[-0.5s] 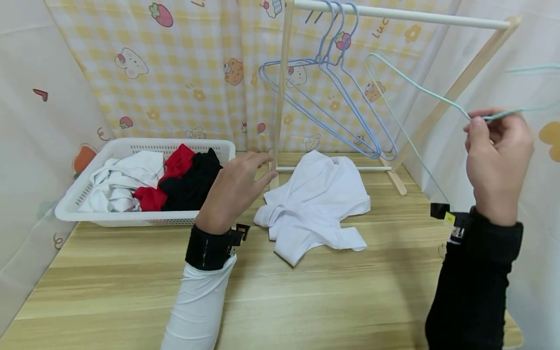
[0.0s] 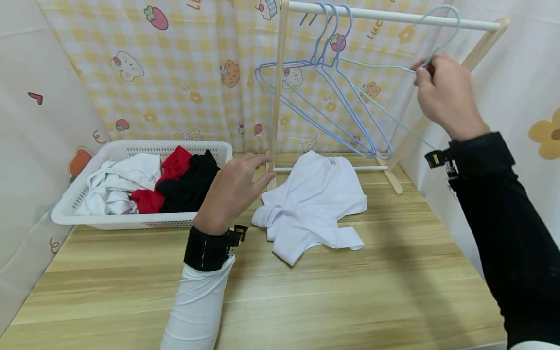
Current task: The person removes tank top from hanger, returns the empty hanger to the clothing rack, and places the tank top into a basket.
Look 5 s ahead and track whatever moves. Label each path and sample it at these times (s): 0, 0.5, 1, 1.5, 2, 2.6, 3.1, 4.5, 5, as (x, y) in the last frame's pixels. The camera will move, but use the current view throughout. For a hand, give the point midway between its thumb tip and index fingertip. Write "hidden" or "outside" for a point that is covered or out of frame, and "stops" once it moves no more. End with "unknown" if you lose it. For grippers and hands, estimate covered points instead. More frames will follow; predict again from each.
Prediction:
mint green hanger: (406, 91) (364, 78) (351, 97) stops
left hand: (270, 168) (273, 167) (272, 166) (270, 164) (269, 161) (268, 159) (307, 170) (316, 207) (316, 202)
right hand: (416, 65) (378, 38) (362, 63) (374, 51) (354, 80) (317, 145) (333, 142) (342, 145) (344, 146)

